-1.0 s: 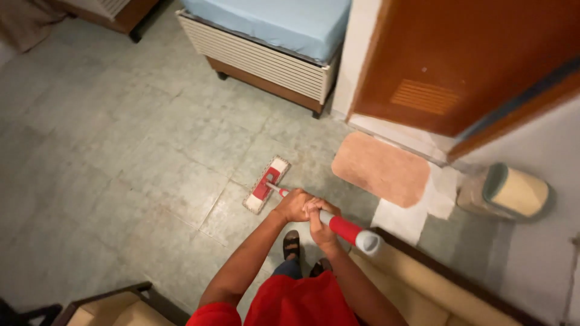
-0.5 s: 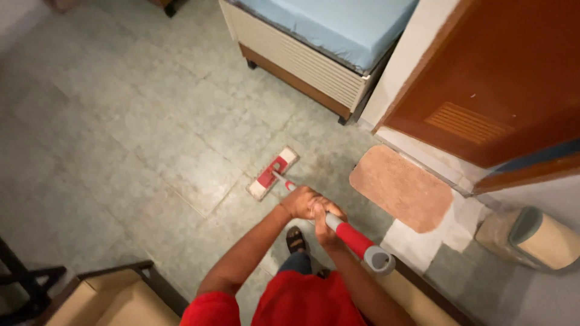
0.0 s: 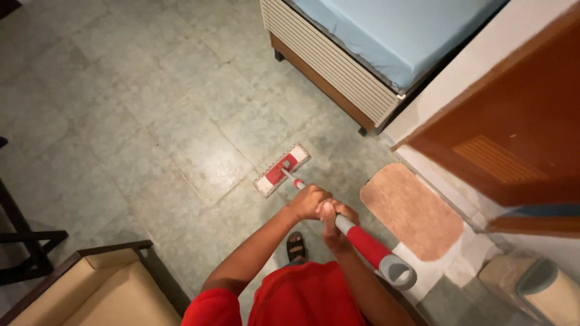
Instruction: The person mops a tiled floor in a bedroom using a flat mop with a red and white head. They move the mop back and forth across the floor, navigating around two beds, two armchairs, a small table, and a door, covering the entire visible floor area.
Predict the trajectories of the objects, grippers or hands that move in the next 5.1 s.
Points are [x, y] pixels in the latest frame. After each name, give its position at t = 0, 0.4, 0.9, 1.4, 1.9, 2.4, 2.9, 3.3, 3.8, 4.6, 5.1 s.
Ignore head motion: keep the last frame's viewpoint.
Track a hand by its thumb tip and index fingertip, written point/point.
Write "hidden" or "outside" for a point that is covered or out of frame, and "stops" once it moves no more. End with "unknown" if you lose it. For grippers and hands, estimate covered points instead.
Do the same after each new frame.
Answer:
red and white flat mop: [299, 184] [308, 169] [347, 181] [338, 180] [307, 147] [274, 119] [250, 73] [236, 47] [218, 25] outside outside
left hand: [334, 212]/[325, 206] [349, 190]/[336, 186] [370, 193]/[355, 186] [363, 199]/[357, 193] [337, 173]/[331, 165] [308, 144]/[303, 138] [282, 102]/[277, 97] [268, 80]/[265, 78] [252, 60]/[249, 58] [206, 28]/[204, 28] outside
right hand: [327, 200]/[325, 220] [342, 175]/[344, 193] [387, 209]/[399, 220] [385, 222]/[391, 228] [343, 181]/[350, 190] [302, 142]/[308, 150] [271, 87]/[278, 96] [255, 54]/[263, 64] [233, 29]/[242, 37] outside/[179, 5] outside

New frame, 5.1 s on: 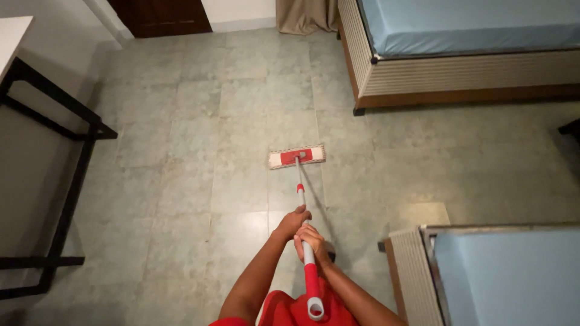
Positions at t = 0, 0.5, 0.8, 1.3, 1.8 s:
red and white flat mop: [300, 188] [308, 147] [307, 122] [296, 83] [293, 65]
left hand: [311, 224]/[313, 217] [317, 189]/[319, 182] [322, 162]/[322, 157] [311, 125]/[311, 120] [308, 104]/[307, 99]
right hand: [294, 233]/[298, 243] [313, 179]/[312, 189] [314, 145]/[316, 156] [299, 102]/[299, 108] [295, 88]/[295, 86]

